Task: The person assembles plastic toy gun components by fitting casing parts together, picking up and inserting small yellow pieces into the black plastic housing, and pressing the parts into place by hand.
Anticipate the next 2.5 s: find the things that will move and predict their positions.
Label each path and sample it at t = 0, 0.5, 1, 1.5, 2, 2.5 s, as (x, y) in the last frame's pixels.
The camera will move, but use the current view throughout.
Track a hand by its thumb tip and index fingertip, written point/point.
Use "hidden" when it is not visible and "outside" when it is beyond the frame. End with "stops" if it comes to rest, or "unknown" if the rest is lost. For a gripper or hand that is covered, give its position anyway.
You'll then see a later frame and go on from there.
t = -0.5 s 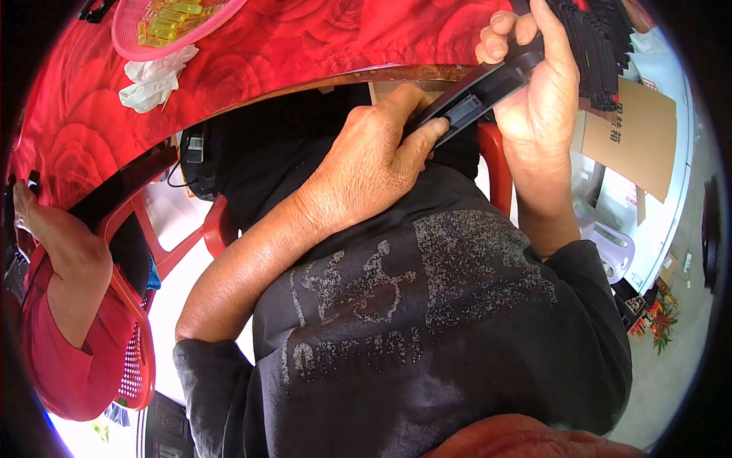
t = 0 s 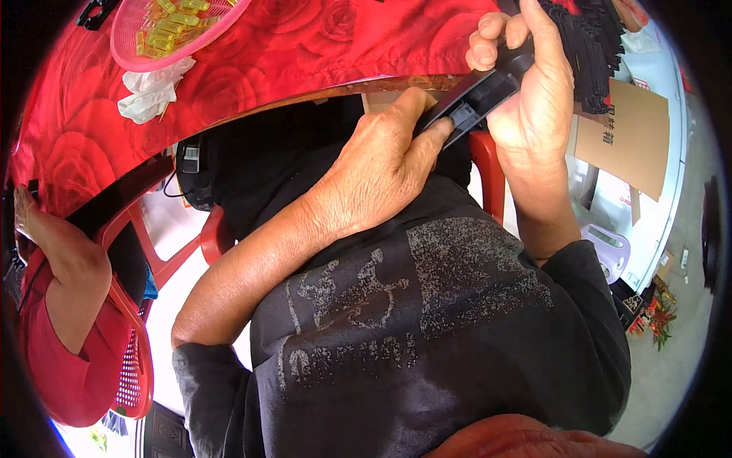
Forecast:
left hand: (443, 133)/(426, 128) (462, 110)/(450, 117) (469, 106)/(451, 120) (471, 118)/(447, 130) (469, 122)/(446, 129) (439, 140)/(465, 73)
right hand: outside/(525, 43) outside/(535, 30) outside/(513, 35) outside/(508, 46) outside/(509, 45) outside/(511, 39)

